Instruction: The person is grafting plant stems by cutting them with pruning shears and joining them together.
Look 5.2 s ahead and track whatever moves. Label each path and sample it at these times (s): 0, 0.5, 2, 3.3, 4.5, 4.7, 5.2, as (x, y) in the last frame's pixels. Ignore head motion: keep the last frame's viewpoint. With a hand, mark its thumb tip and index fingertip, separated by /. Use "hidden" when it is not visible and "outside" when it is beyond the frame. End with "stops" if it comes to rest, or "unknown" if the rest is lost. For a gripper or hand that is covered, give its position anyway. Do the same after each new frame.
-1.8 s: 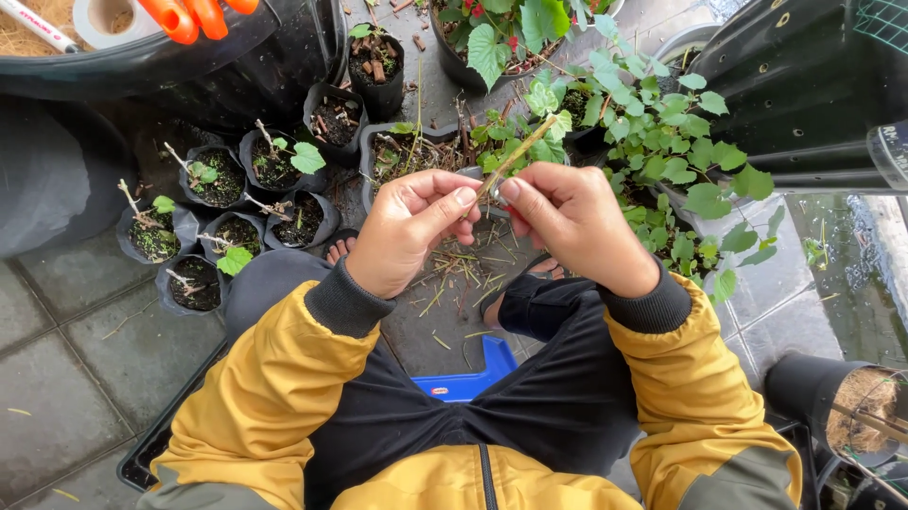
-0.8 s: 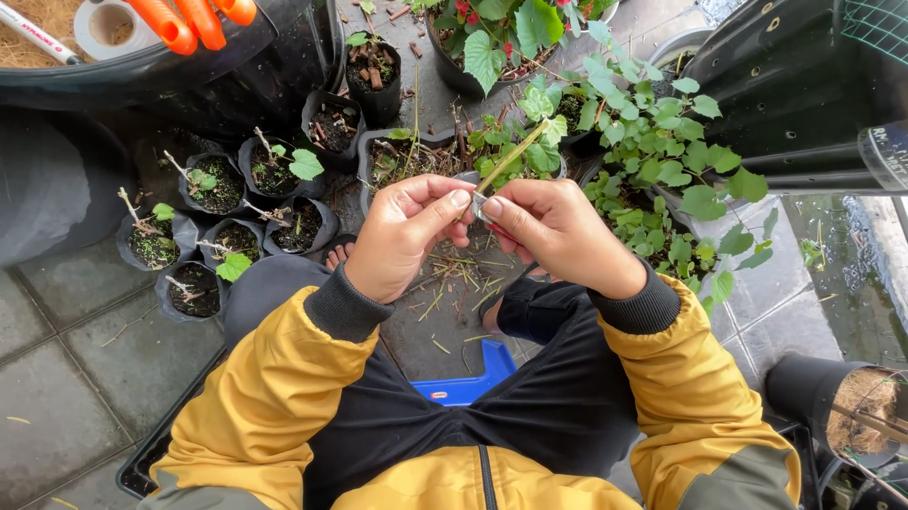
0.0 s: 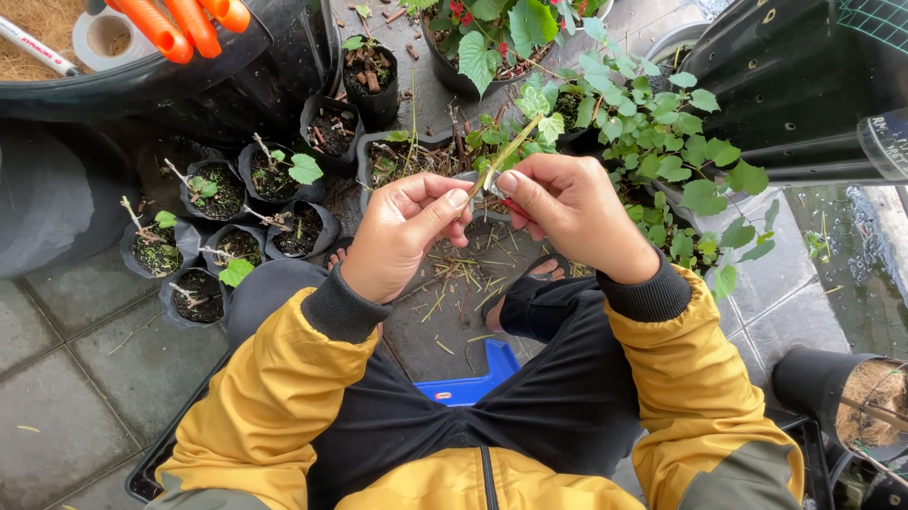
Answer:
green-brown stem cutting: (504, 156) (503, 183) (500, 156) (464, 167) (479, 176) stops
red-handled grafting knife: (511, 204) (637, 183) (502, 213) (711, 135) (484, 224) (488, 219) (578, 188)
left hand: (462, 194)/(476, 186) (462, 211)/(473, 207) (460, 196)/(474, 188) (440, 189)/(452, 186) (449, 199)/(463, 194) stops
right hand: (505, 176)/(505, 204) (646, 83)/(630, 112) (492, 181)/(493, 213) (771, 57)/(732, 84) (479, 201)/(483, 228) (483, 196)/(488, 224) (569, 117)/(554, 152)

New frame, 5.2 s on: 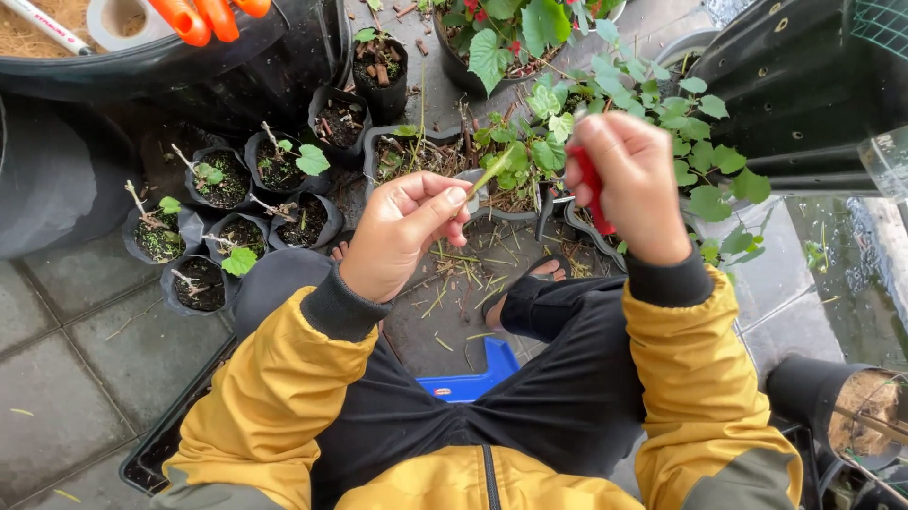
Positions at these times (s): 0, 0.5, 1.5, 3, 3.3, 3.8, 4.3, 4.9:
red-handled grafting knife: (593, 187) (487, 224) (496, 218) (590, 179) (507, 215) (492, 218) (508, 206) (602, 215)
right hand: (587, 116)/(570, 151) (485, 203)/(485, 235) (491, 196)/(492, 222) (589, 110)/(570, 142) (499, 181)/(491, 205) (486, 194)/(487, 226) (499, 180)/(498, 207) (578, 122)/(572, 151)

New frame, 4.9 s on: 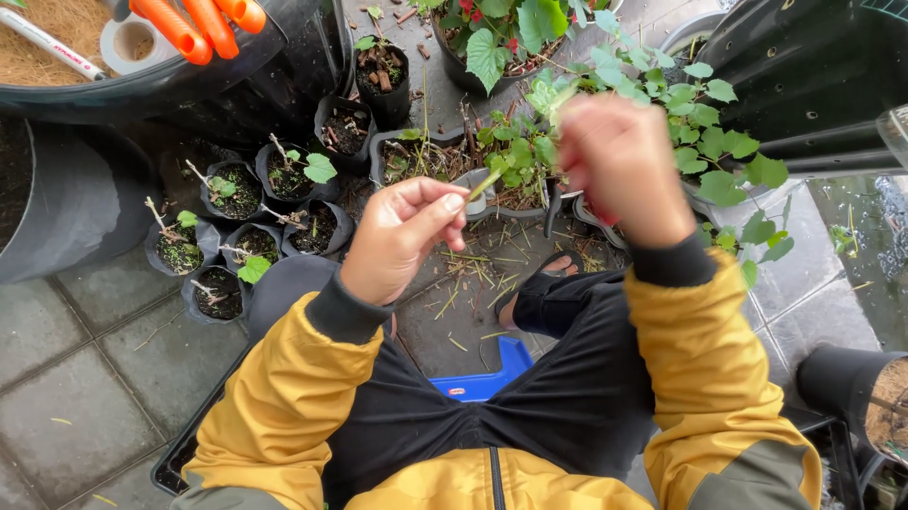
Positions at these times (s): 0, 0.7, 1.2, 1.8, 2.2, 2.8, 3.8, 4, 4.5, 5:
red-handled grafting knife: (596, 207) (575, 172) (485, 213) (484, 214) (537, 191) (482, 215) (496, 198) (497, 199) (542, 174) (482, 213)
right hand: (563, 117)/(560, 146) (580, 106)/(551, 153) (484, 195)/(490, 231) (484, 194)/(490, 229) (529, 154)/(519, 185) (484, 200)/(489, 232) (505, 188)/(505, 214) (503, 188)/(502, 213) (541, 147)/(536, 176) (483, 201)/(485, 232)

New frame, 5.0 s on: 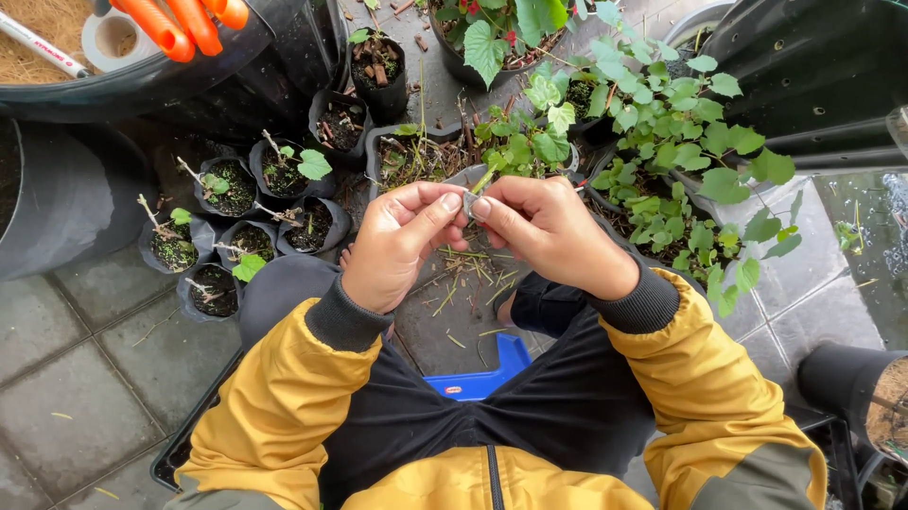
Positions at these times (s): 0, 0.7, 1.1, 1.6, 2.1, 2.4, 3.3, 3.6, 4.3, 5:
red-handled grafting knife: (480, 214) (491, 201) (633, 145) (482, 213) (480, 206) (486, 206) (540, 167) (486, 208) stops
right hand: (481, 201)/(482, 233) (490, 188)/(493, 220) (637, 73)/(618, 103) (485, 198)/(484, 226) (486, 192)/(485, 223) (487, 190)/(490, 224) (541, 141)/(530, 167) (484, 196)/(491, 226) (483, 200)/(487, 229) (484, 191)/(487, 222)

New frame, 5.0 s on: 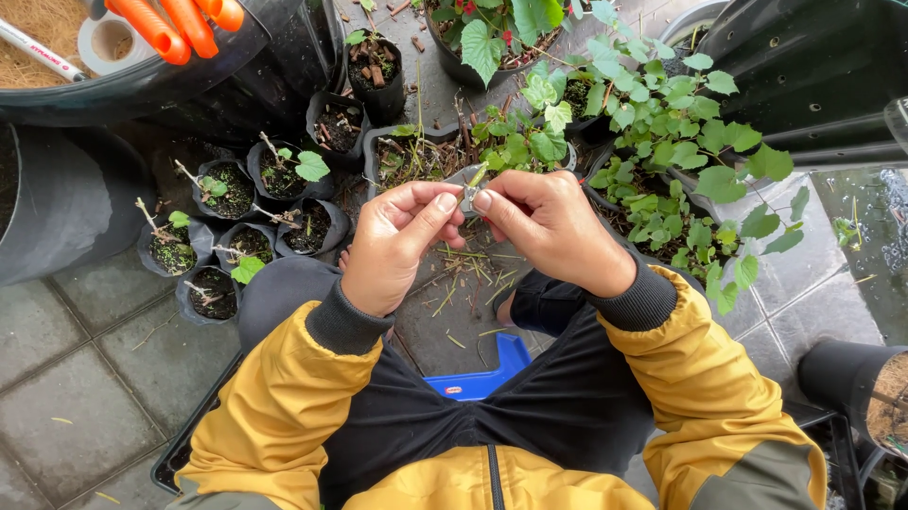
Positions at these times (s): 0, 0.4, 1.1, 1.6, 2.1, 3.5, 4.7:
red-handled grafting knife: (478, 208) (570, 175) (475, 214) (477, 210) (479, 207) hidden (473, 212)
right hand: (481, 191)/(484, 222) (556, 120)/(542, 153) (476, 198)/(481, 230) (480, 193)/(481, 222) (484, 190)/(484, 218) (531, 123)/(532, 165) (477, 198)/(474, 226)

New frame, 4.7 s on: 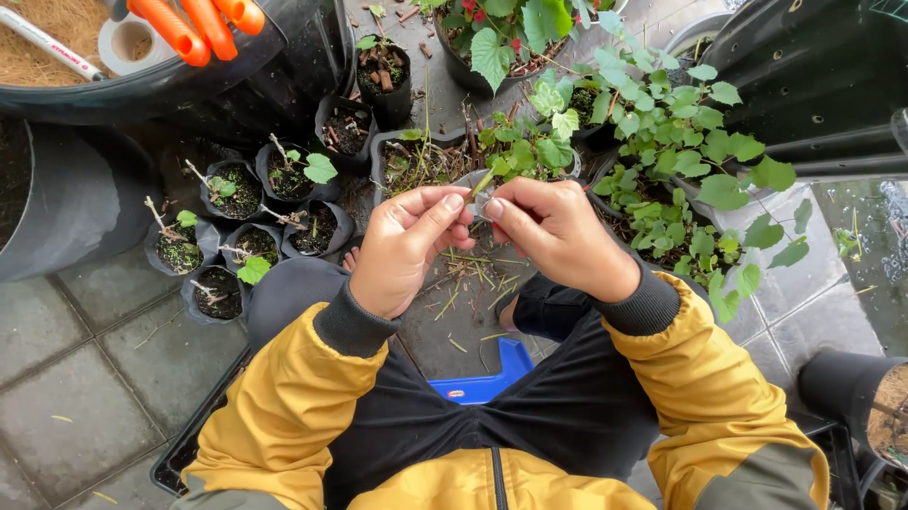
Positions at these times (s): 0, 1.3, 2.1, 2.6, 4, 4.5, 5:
red-handled grafting knife: (487, 214) (487, 215) (497, 207) (500, 196) (561, 179) (540, 174) (506, 216)
right hand: (490, 200)/(486, 227) (497, 202)/(492, 227) (501, 190)/(498, 224) (507, 183)/(502, 214) (523, 173)/(522, 164) (537, 182)/(533, 170) (501, 193)/(499, 230)

